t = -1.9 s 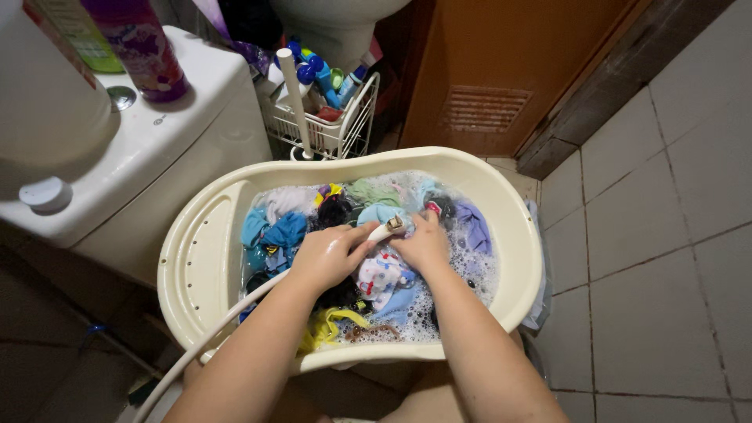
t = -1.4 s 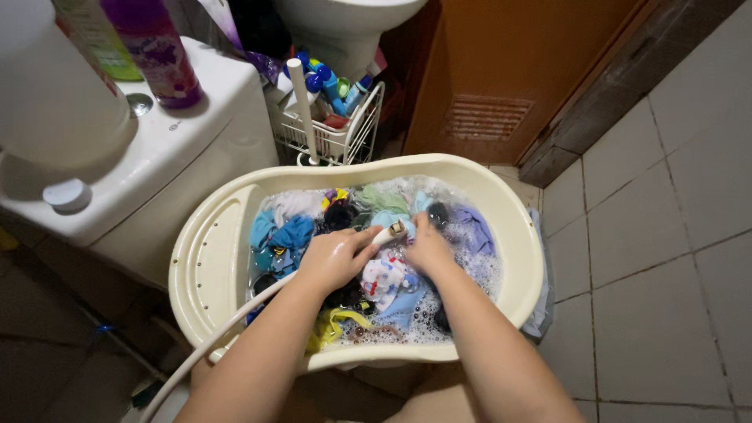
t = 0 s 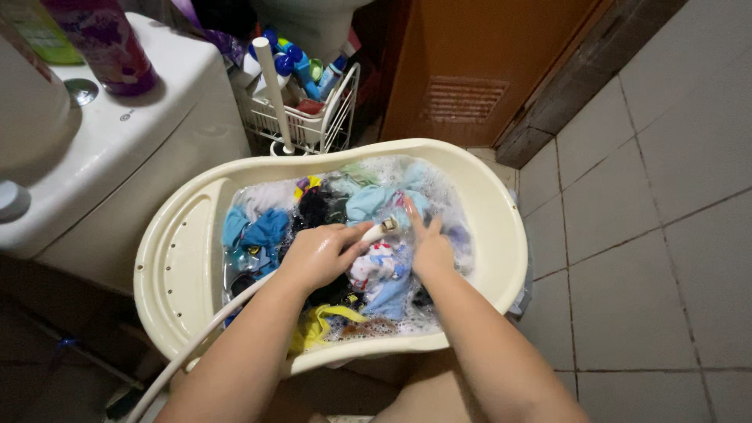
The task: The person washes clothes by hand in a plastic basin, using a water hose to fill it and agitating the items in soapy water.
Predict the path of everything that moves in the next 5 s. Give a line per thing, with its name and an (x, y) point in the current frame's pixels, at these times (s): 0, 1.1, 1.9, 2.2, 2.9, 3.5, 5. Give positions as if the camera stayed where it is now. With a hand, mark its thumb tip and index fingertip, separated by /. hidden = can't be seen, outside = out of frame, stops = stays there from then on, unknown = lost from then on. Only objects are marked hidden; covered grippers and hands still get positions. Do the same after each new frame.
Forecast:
white hose with spray nozzle: (376, 231) (373, 226) (364, 221) (361, 223) (329, 247) (331, 242) (329, 241)
white cloth with red and blue print: (374, 267) (374, 267) (374, 267) (374, 267) (354, 257) (424, 206) (413, 198)
light blue cloth with flower print: (378, 203) (396, 201) (433, 185) (430, 198) (412, 202) stops
black cloth with yellow pattern: hidden hidden hidden hidden hidden (389, 263) (365, 237)
orange and white cloth: hidden hidden hidden (417, 247) hidden hidden (416, 216)
cornflower blue cloth: (390, 294) (390, 294) (429, 234) (439, 258) (404, 252) stops
small black garment: hidden hidden (453, 267) (468, 280) (437, 311) stops
left hand: (365, 246)/(372, 225) (364, 241)/(367, 223) (357, 234)/(359, 216) (357, 234)/(358, 216) (319, 260)/(320, 241) (323, 255)/(324, 237) (324, 253)/(322, 236)
right hand: (420, 252)/(410, 200) (420, 286)/(412, 214) (452, 221)/(467, 195) (466, 240)/(472, 206) (368, 268)/(371, 232) (423, 244)/(436, 193) (385, 229)/(403, 208)

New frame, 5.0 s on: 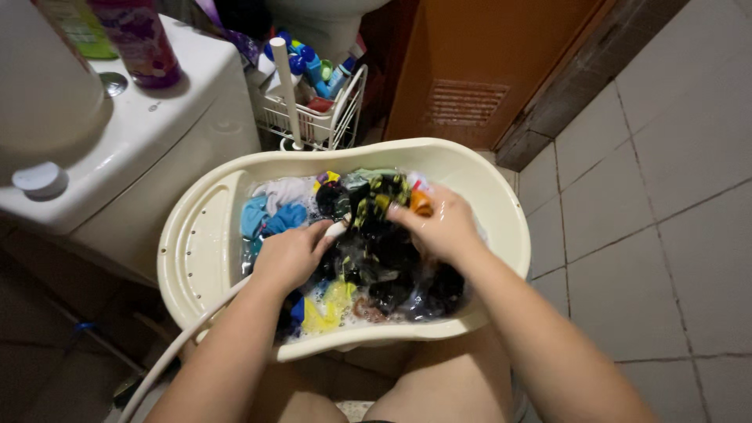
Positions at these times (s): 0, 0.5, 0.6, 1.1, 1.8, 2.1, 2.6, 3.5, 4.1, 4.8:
white cloth with red and blue print: (418, 184) (419, 208) (411, 211) (401, 212) (386, 214) (394, 211) (409, 210) (401, 218) (441, 158) (430, 198)
black cloth with yellow pattern: (383, 206) (385, 235) (373, 240) stops
orange and white cloth: (421, 203) (427, 232) (421, 239) (415, 206) (418, 224) (415, 232) (428, 235) (450, 240) stops
right hand: (392, 213)/(408, 196) (406, 272)/(422, 199) (409, 271)/(436, 195) (416, 217)/(423, 210) (427, 197)/(439, 202) (402, 237)/(421, 175) (399, 219)/(408, 211) (412, 226)/(416, 201) (462, 130)/(463, 128) (399, 256)/(403, 199)

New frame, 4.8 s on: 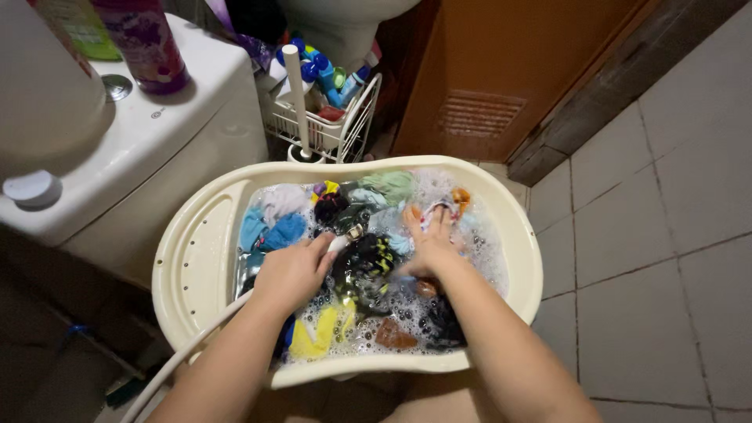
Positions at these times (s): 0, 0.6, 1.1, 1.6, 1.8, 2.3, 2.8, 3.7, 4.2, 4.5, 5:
white hose with spray nozzle: (341, 242) (341, 242) (353, 264) (347, 268) (343, 267) (344, 271) (341, 277) (334, 290) (355, 397) (376, 389) (371, 281)
light blue cloth with flower print: (388, 222) (403, 224) (407, 238) stops
large black garment: (330, 209) (330, 209) (330, 209) (339, 203) (336, 217) (354, 225) (374, 239) (349, 229) (334, 254) stops
left hand: (333, 254)/(328, 239) (332, 253)/(327, 241) (341, 278)/(344, 262) (321, 258)/(342, 212) (319, 241)/(331, 218) (342, 221)/(334, 187) (364, 244)/(404, 201) (318, 209)/(338, 161) (316, 421)/(324, 367) (327, 421)/(349, 376) (367, 298)/(363, 276)
right hand: (404, 276)/(411, 215) (409, 249)/(426, 205) (358, 288)/(363, 250) (359, 284)/(365, 256) (358, 282)/(364, 252) (366, 283)/(369, 247) (376, 287)/(384, 263) (361, 277)/(370, 226) (389, 239)/(385, 225) (384, 265)/(377, 250) (403, 248)/(400, 236)

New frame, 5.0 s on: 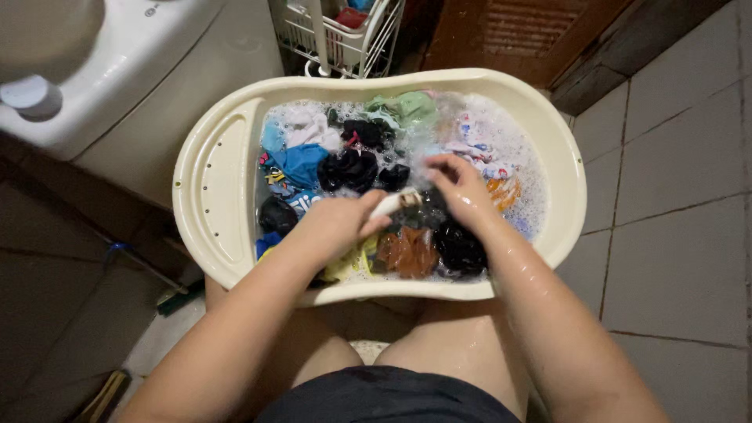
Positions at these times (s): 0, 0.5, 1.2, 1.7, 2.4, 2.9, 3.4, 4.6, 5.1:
white hose with spray nozzle: (394, 204) (373, 185) (342, 157) (333, 155) (332, 155) (330, 154) (327, 150) (315, 158) (311, 154)
black cloth with yellow pattern: hidden hidden (439, 173) (445, 214) stops
cornflower blue cloth: hidden hidden (502, 187) (431, 196) stops
large black garment: (351, 169) (351, 169) (351, 169) (351, 169) (351, 169) (351, 169) (351, 169) hidden (289, 213)
yellow and navy garment: (350, 261) (350, 261) (350, 261) (350, 261) (350, 261) (370, 217) (326, 229) (396, 170) (396, 170)
left hand: (389, 221)/(384, 199) (374, 197)/(367, 190) (342, 174)/(333, 163) (325, 174)/(322, 143) (328, 175)/(322, 147) (326, 173)/(319, 148) (324, 164)/(321, 145) (312, 174)/(305, 168) (311, 167)/(303, 157)
right hand: (429, 172)/(426, 159) (429, 200)/(425, 149) (478, 178)/(461, 136) (369, 250)/(368, 170) (331, 271)/(323, 246) (296, 243)/(306, 224) (357, 219)/(358, 210) (324, 243)/(324, 231) (355, 212)/(352, 176)

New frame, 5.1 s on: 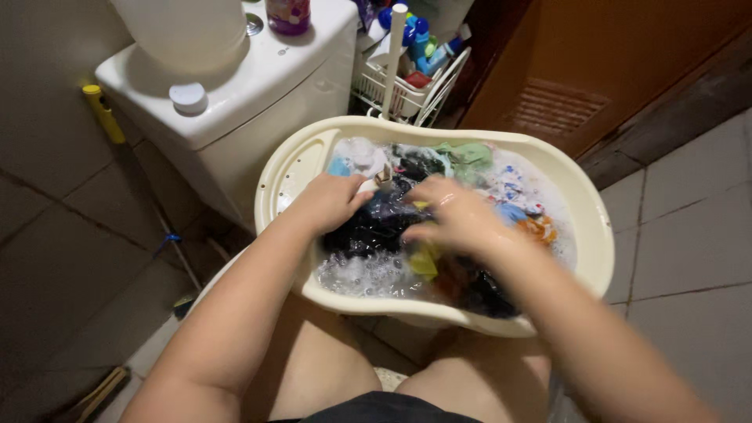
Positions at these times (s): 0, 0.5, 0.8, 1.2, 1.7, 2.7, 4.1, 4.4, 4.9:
white hose with spray nozzle: (371, 184) (369, 185) (369, 179) (374, 182) (364, 175) (359, 172) (364, 179) stops
large black garment: (374, 226) (428, 215) (424, 237) (445, 183) stops
yellow and navy garment: (423, 253) (429, 212) (433, 188) hidden hidden hidden hidden hidden hidden
purple cloth: hidden hidden (369, 242) (359, 248) (377, 250) hidden hidden (433, 183) (460, 187)
bright blue printed shirt: (371, 176) (371, 176) (371, 176) (376, 189) (384, 204) hidden hidden hidden (411, 233)
pale lilac-white cloth: (364, 156) (364, 156) (364, 156) (364, 156) (373, 167) (390, 188) (391, 202) (397, 188) (437, 205)
left hand: (371, 195)/(362, 187) (369, 197)/(362, 186) (369, 192)/(367, 176) (370, 196)/(366, 184) (362, 184)/(359, 169) (354, 186)/(347, 170) (360, 192)/(353, 179) stops
right hand: (411, 238)/(411, 207) (499, 168)/(495, 154) (459, 206)/(444, 179) (372, 259)/(369, 229) (397, 247)/(393, 225) (366, 227)/(362, 200) (342, 240)/(345, 215) (412, 209)/(420, 178) (439, 192)/(441, 170)

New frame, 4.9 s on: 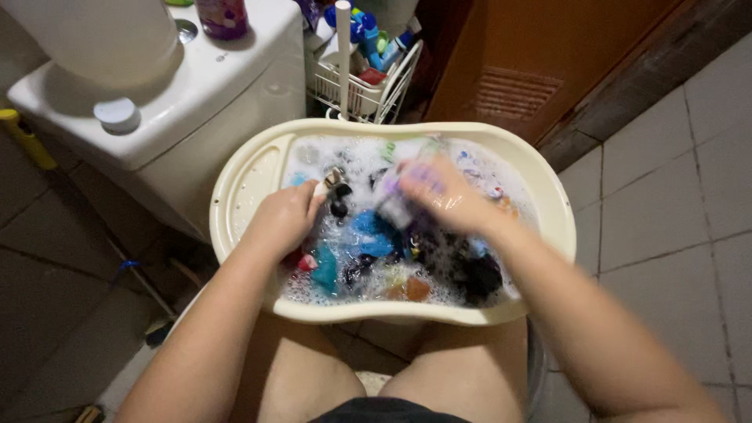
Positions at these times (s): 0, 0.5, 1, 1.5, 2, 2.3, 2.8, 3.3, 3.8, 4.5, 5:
white hose with spray nozzle: (325, 184) (331, 187) (330, 192) (335, 190) (364, 182) (415, 197) (399, 202) (383, 207) hidden hidden hidden
purple cloth: (414, 182) (397, 192) (383, 201) (442, 209) (459, 184) stops
bright blue printed shirt: (374, 233) (366, 234) (359, 235) (418, 203) stops
pale lilac-white cloth: (397, 202) (384, 202) (372, 202) (429, 198) (443, 180) stops
left hand: (321, 197)/(314, 186) (323, 198)/(316, 190) (327, 204)/(317, 196) (333, 202)/(323, 194) (358, 196)/(353, 180) (413, 208)/(407, 197) (372, 211)/(384, 199) (376, 223)/(376, 200) (343, 218)/(352, 211) (350, 221)/(353, 219) (352, 221)/(358, 211)
right hand: (401, 189)/(403, 167) (363, 224)/(355, 188) (380, 232)/(376, 181) (432, 228)/(433, 170) (445, 231)/(447, 187) (428, 216)/(431, 189) (430, 265)/(428, 194) (423, 225)/(428, 178) (420, 298)/(410, 223) (401, 287)/(392, 222) (395, 281)/(386, 225)

